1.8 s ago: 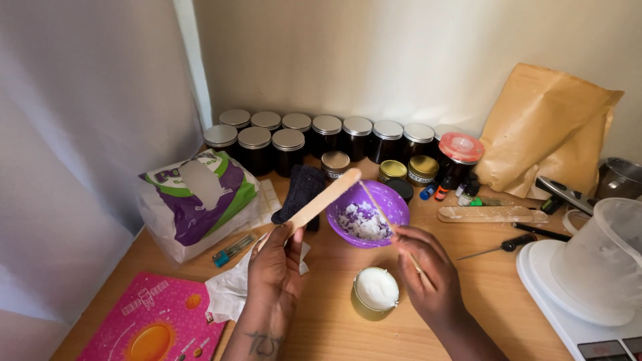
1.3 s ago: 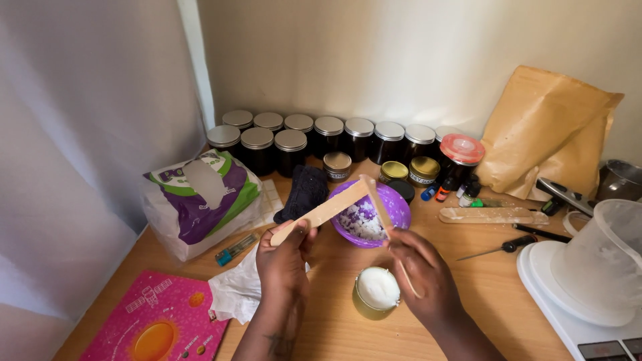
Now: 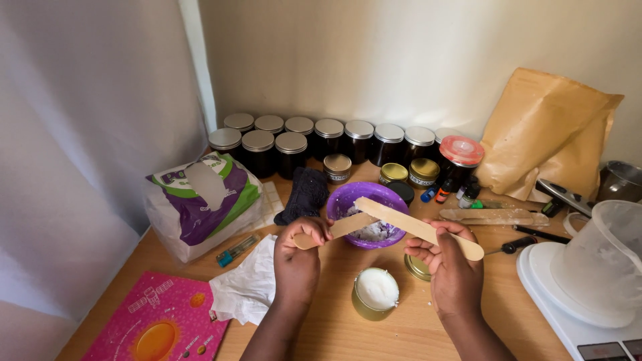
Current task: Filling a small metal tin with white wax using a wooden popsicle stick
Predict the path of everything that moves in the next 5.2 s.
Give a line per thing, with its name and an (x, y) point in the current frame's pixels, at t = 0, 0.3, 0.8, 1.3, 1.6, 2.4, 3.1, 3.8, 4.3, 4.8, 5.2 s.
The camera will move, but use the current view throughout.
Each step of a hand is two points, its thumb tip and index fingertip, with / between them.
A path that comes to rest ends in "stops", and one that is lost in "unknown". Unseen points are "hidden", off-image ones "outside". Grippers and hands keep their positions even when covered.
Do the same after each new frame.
wooden popsicle stick: (338, 229) (330, 226) (320, 223) (328, 214) stops
wooden popsicle stick: (418, 228) (438, 233) (410, 233) (435, 223) (440, 221) (474, 257) (503, 266) (487, 265) (488, 267) (479, 270) (477, 269)
small gold tin of white wax: (375, 293) (375, 293) (375, 293) (375, 293) (375, 293) (381, 297) (386, 297) stops
left hand: (314, 245)/(324, 244) (311, 234)/(315, 243) (303, 239)/(302, 237) (304, 216)/(309, 216) (314, 218)/(311, 222) (394, 335)/(379, 277) (397, 335)/(382, 261) (393, 335)/(380, 267) (392, 336)/(384, 276) (391, 336)/(387, 283) (394, 338)/(386, 286)
right hand: (442, 231)/(433, 225) (463, 235)/(462, 234) (421, 239)/(412, 241) (463, 226)/(452, 223) (463, 224)/(455, 217) (514, 227)/(512, 216) (568, 239)/(556, 228) (542, 233)/(535, 222) (549, 245)/(538, 229) (535, 259)/(531, 237) (535, 252)/(525, 235)

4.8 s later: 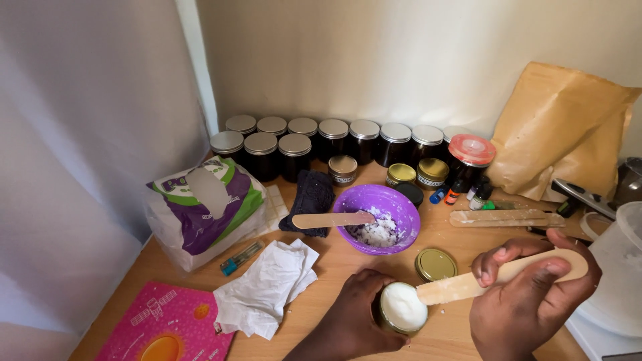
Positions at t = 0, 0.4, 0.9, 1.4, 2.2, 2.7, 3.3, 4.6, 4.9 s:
small gold tin of white wax: (401, 309) (402, 308) (404, 310) (404, 313) (407, 317) stops
left hand: (405, 343)/(400, 288) (408, 346)/(399, 290) (410, 348)/(404, 290) (411, 349)/(405, 295) (418, 356)/(413, 297) (419, 358)/(411, 298) (421, 357)/(414, 309) (417, 358)/(405, 288) (416, 359)/(408, 298)
right hand: (566, 267)/(558, 241) (564, 259)/(550, 239) (562, 244)/(546, 236) (554, 244)/(541, 232) (571, 237)/(558, 225) (562, 243)/(549, 236) (558, 243)/(543, 237) (558, 239)/(547, 236) (548, 231)/(535, 228)

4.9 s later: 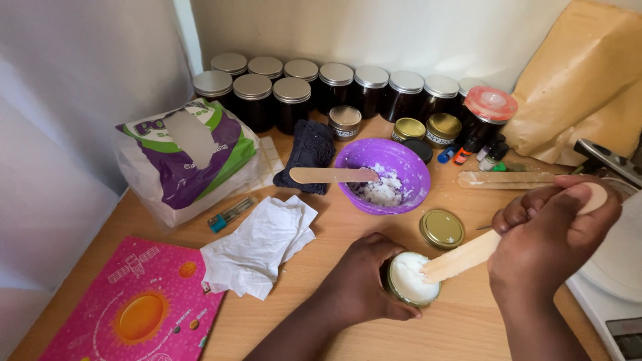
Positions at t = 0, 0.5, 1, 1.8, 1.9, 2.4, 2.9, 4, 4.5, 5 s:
wooden popsicle stick: (510, 236) (492, 239) (514, 237) (499, 239) (497, 238) (488, 238) (519, 247) (529, 243) (504, 238) (478, 242)
left hand: (416, 320)/(410, 259) (418, 323)/(412, 263) (412, 316)/(408, 250) (416, 321)/(419, 253) (418, 321)/(423, 251) (408, 318)/(402, 240) (418, 316)/(417, 252) (414, 317)/(401, 239) (414, 316)/(409, 255) (412, 310)/(410, 252)
right hand: (584, 191)/(568, 187) (555, 200)/(539, 193) (585, 200)/(574, 196) (576, 205)/(556, 203) (573, 204)/(553, 202) (527, 207)/(534, 200) (608, 217)/(582, 213) (625, 207)/(595, 206) (569, 198)/(554, 198) (534, 215)/(528, 209)

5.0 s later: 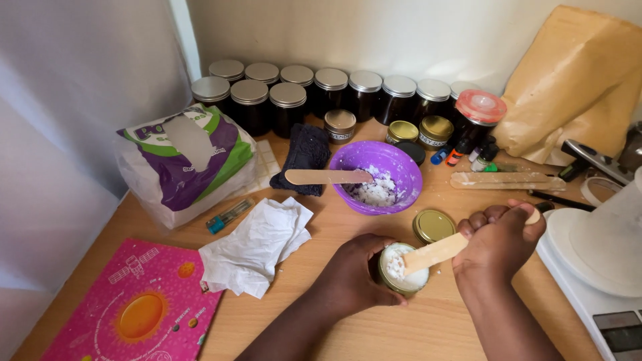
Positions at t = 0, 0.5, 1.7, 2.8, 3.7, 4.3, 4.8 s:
wooden popsicle stick: (468, 241) (509, 247) (493, 241) (497, 263) (504, 265) (510, 252) (473, 264)
left hand: (405, 307)/(402, 251) (409, 304)/(405, 258) (395, 300)/(408, 239) (425, 319)/(417, 244) (422, 331)/(410, 230) (415, 312)/(398, 248) (409, 305)/(396, 242)
right hand: (521, 213)/(515, 207) (567, 220)/(572, 210) (546, 191)/(516, 239) (514, 248)/(500, 254) (517, 236)/(496, 254) (604, 231)/(541, 226) (573, 291)/(475, 275)

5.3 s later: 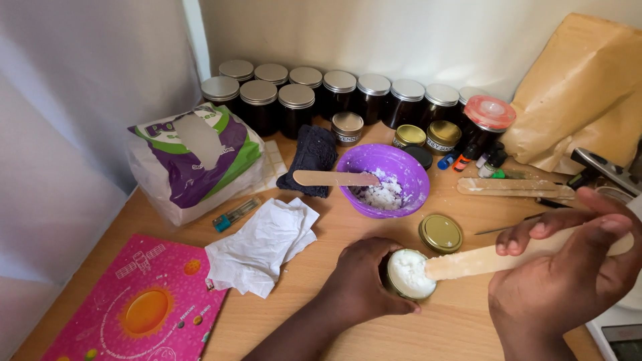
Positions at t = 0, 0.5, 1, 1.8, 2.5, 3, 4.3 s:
wooden popsicle stick: (524, 255) (512, 256) (504, 242) (493, 240) (506, 252) (498, 243) (500, 251)
left hand: (417, 312)/(407, 255) (417, 323)/(410, 271) (416, 326)/(414, 280) (408, 319)/(402, 234) (413, 320)/(412, 267) (412, 320)/(415, 270) (406, 318)/(414, 264)
right hand: (622, 220)/(586, 201) (618, 229)/(568, 224) (608, 213)/(554, 210) (575, 200)/(542, 207) (609, 222)/(555, 233) (597, 206)/(548, 224) (597, 219)/(545, 233)

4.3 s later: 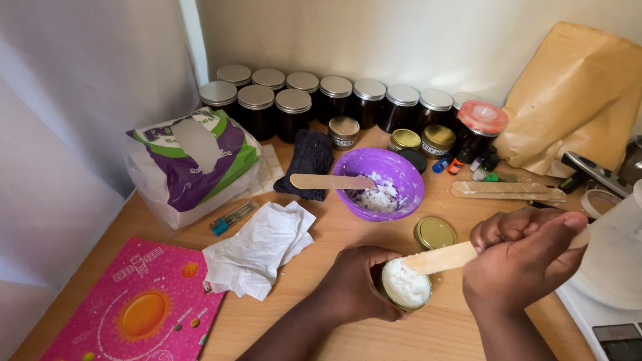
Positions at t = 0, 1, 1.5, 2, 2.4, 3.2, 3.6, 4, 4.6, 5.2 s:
wooden popsicle stick: (494, 252) (500, 249) (493, 252) (501, 270) (478, 268) (500, 255) (491, 242) (474, 233) (485, 240) (515, 251)
left hand: (403, 319)/(410, 266) (400, 321)/(403, 260) (390, 306)/(405, 245) (403, 310)/(396, 236) (400, 311)/(397, 239) (406, 317)/(409, 262) (404, 318)/(409, 263) (406, 318)/(412, 255) (400, 316)/(410, 257) (410, 317)/(394, 246)
right hand: (585, 220)/(537, 234) (586, 215)/(541, 234) (490, 210)/(489, 262) (510, 229)/(496, 284) (481, 246)/(478, 287) (544, 208)/(505, 259) (523, 197)/(503, 243) (501, 190)/(492, 227) (510, 201)/(502, 245) (524, 213)/(520, 258)

